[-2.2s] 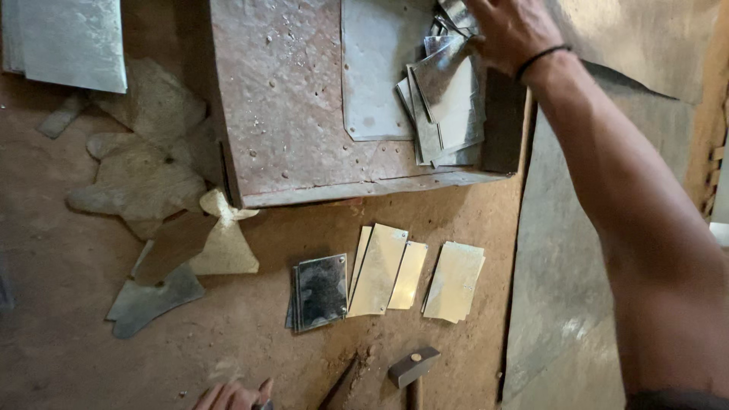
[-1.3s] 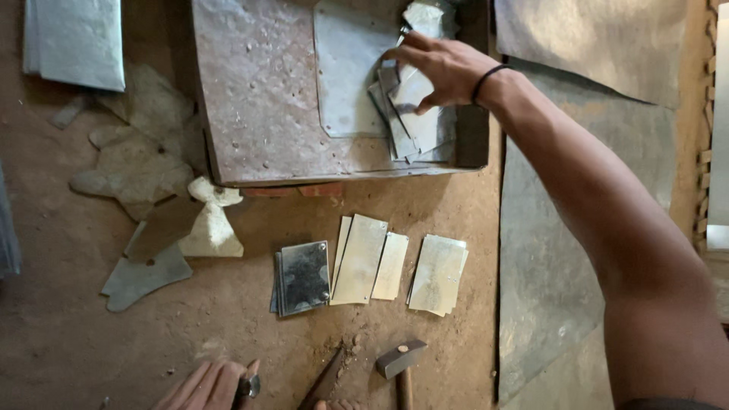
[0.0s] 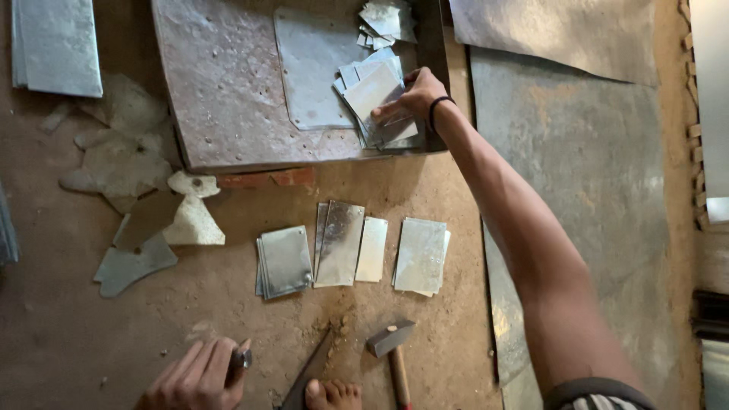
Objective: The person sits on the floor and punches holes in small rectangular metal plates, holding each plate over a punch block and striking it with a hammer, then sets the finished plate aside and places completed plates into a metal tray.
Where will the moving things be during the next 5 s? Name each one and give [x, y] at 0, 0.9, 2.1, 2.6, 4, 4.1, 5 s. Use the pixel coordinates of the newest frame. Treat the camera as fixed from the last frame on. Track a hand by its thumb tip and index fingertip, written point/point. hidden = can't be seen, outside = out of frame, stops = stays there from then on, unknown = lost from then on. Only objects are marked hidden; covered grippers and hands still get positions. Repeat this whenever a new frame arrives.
steel punch: [239, 362] [242, 354] [192, 349] outside outside outside outside
bunch of small metal plates: [385, 108] [381, 105] [365, 369] outside outside outside outside
left hand: [243, 347]/[227, 354] [247, 343]/[231, 346] [230, 344]/[233, 351] outside outside outside outside
right hand: [378, 113]/[411, 81] [373, 117]/[390, 101] [376, 399]/[358, 341] outside/[242, 396] [232, 379]/[231, 343] [236, 374]/[233, 339] [236, 377]/[238, 343]

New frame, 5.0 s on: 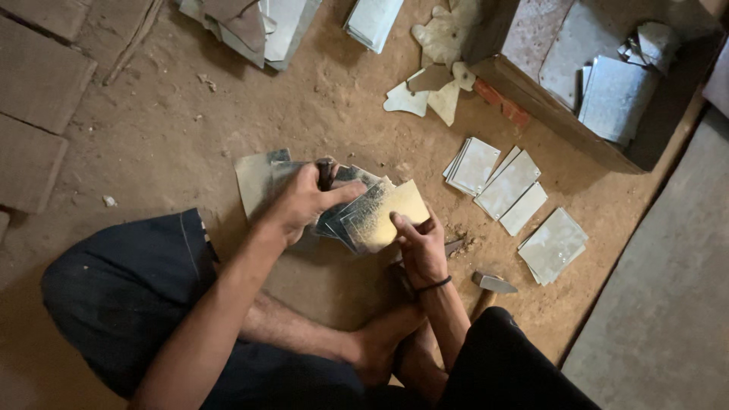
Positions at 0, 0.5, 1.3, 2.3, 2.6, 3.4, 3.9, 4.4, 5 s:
steel punch: [326, 172] [309, 164] [297, 153] [287, 197] [272, 192] [292, 187] [294, 192] [265, 179] [376, 189]
bunch of small metal plates: [367, 213] [369, 203] [364, 191] [289, 205] stops
small rectangular metal plate: hidden hidden hidden [309, 209] [307, 209] [334, 210] [331, 219] [309, 194] [410, 214]
left hand: [359, 198]/[345, 181] [351, 185]/[346, 171] [335, 165]/[326, 158] [316, 205]/[291, 192] [321, 203]/[289, 189] [316, 202]/[301, 174] [318, 210]/[303, 190] [294, 192]/[275, 166] [381, 206]/[376, 180]
right hand: [398, 217]/[405, 201] [404, 215]/[409, 194] [404, 216]/[406, 192] [323, 207]/[327, 190] [330, 206]/[328, 193] [354, 213]/[363, 188] [348, 259]/[364, 183] [390, 173]/[388, 159] [477, 250]/[476, 243]

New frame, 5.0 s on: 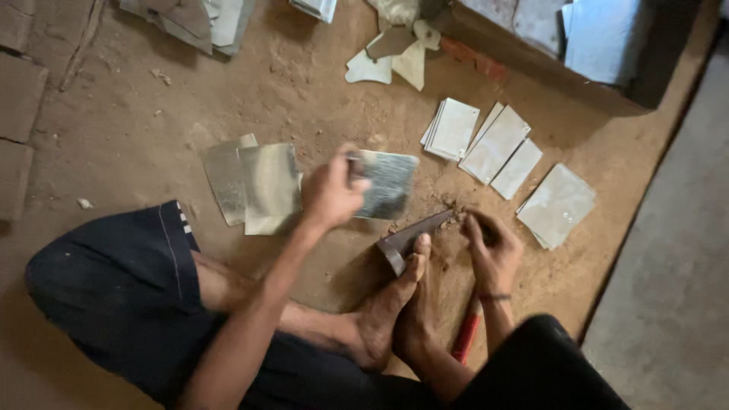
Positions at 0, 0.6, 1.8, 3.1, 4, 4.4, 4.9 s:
red-handled hammer: [475, 298] [475, 298] [475, 298] outside [522, 284] [463, 277] [488, 317]
steel punch: [353, 166] [371, 181] [379, 154] [444, 229] [383, 176] [391, 197] [359, 173]
small rectangular metal plate: [384, 184] [413, 209] [446, 203] [446, 203] [431, 215] [432, 214] [412, 186]
left hand: [361, 184]/[353, 157] [380, 201]/[375, 180] [412, 178]/[398, 165] [428, 230]/[443, 221] [399, 188]/[388, 174] [402, 216]/[388, 193] [374, 183]/[364, 177]
right hand: [466, 217]/[466, 210] [436, 235]/[437, 222] [441, 242]/[450, 236] [403, 257]/[403, 258] [395, 250]/[397, 252] [414, 252]/[406, 254] [476, 238]/[480, 228]

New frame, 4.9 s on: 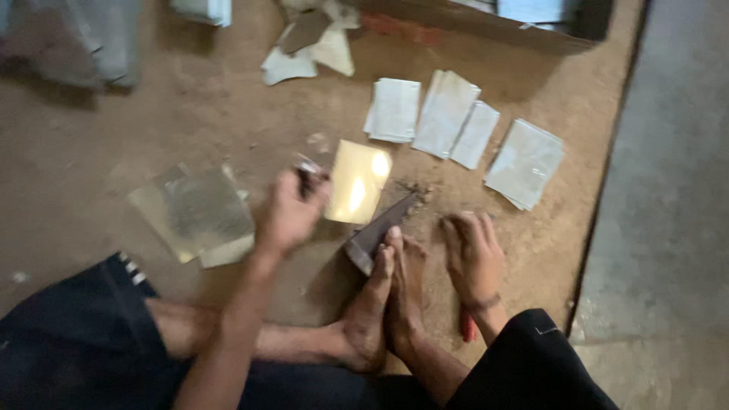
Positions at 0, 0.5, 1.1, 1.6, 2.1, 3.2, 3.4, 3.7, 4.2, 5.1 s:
red-handled hammer: [467, 298] [470, 241] [470, 241] [470, 241] [470, 241] [509, 285] [651, 309] [459, 272] [433, 249] [461, 261]
steel punch: [308, 178] [52, 173] [315, 180] [325, 183] [333, 184] [413, 219] [409, 200] [414, 218] [392, 175] [300, 178]
small rectangular metal plate: [359, 182] [99, 132] [363, 201] [377, 206] [381, 207] [385, 188] [385, 188] [385, 188] [385, 188] [367, 165]
left hand: [326, 185]/[315, 181] [105, 157]/[75, 167] [334, 191]/[329, 186] [345, 197]/[329, 193] [354, 196]/[337, 189] [397, 221]/[412, 205] [401, 212]/[410, 196] [401, 220]/[412, 206] [391, 180]/[397, 169] [332, 181]/[316, 183]
right hand: [438, 221]/[440, 210] [260, 153]/[251, 142] [404, 223]/[409, 217] [411, 220]/[415, 207] [409, 218]/[414, 208] [381, 253]/[383, 246] [380, 254]/[382, 242] [380, 252]/[384, 246] [401, 257]/[400, 240] [452, 311]/[446, 322]

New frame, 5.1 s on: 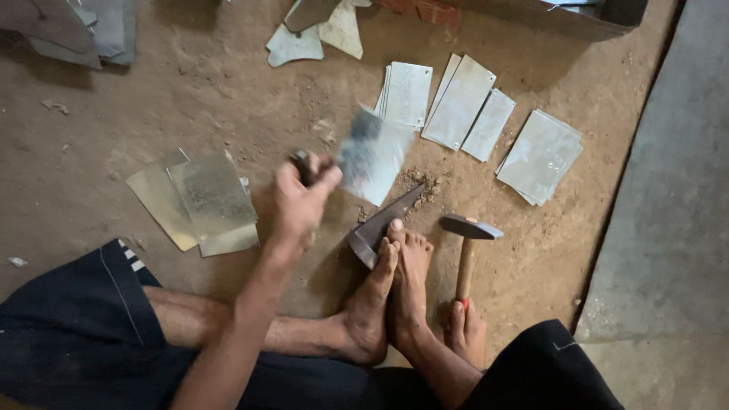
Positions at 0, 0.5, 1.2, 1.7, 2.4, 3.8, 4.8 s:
steel punch: [304, 166] [355, 181] [375, 199] [142, 189] [184, 179] [150, 161] [221, 171]
bunch of small metal plates: [199, 202] [199, 202] [199, 202] [215, 203] [212, 175] [207, 174] [305, 180]
small rectangular metal plate: [374, 155] [422, 169] [552, 216] [564, 212] stops
left hand: [337, 170]/[320, 172] [388, 194]/[361, 192] [410, 216]/[412, 200] [197, 185]/[141, 183] [240, 192]/[167, 178] [202, 171]/[170, 149] [272, 182]/[243, 168]
right hand: [455, 305]/[449, 315] [400, 241]/[404, 234] [551, 257]/[558, 240] [395, 236]/[389, 246] [453, 226]/[473, 213] [414, 227]/[424, 210] [333, 212]/[353, 184]

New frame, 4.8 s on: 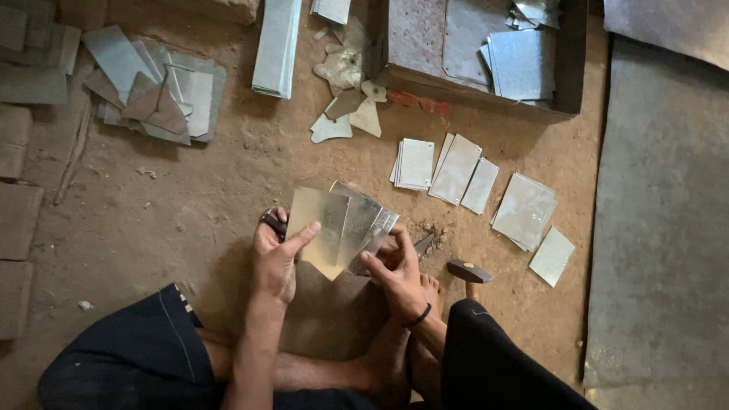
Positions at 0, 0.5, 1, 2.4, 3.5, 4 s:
steel punch: [273, 221] [274, 229] [373, 188] [441, 167] [449, 180] [449, 156]
bunch of small metal plates: [339, 229] [345, 232] [429, 204] [487, 180] [481, 187] [481, 164]
left hand: [315, 229]/[291, 219] [316, 238]/[293, 223] [408, 204]/[385, 192] [456, 177]/[447, 172] [453, 176]/[466, 162] [446, 157]/[462, 143]
right hand: [364, 254]/[378, 232] [372, 244]/[371, 231] [429, 227]/[437, 212] [483, 200]/[508, 173] [482, 191]/[486, 185] [476, 177]/[480, 171]

